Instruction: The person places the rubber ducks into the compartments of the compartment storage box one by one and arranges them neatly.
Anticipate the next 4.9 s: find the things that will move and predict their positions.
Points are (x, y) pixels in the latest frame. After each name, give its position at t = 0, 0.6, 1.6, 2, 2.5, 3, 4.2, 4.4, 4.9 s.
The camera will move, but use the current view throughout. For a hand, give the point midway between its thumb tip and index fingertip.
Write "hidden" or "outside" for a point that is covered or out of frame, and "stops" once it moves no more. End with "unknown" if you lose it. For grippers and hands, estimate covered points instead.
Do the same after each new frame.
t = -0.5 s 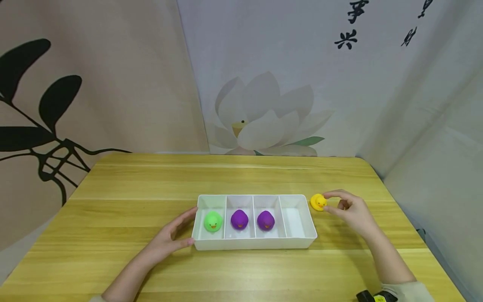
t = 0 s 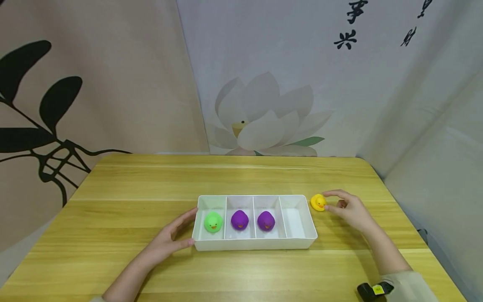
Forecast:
yellow rubber duck: (318, 202) (319, 202) (324, 201) (322, 202) (311, 206) (300, 212) (292, 218) stops
right hand: (318, 201) (315, 200) (322, 201) (320, 202) (309, 207) (296, 214) (288, 219) stops

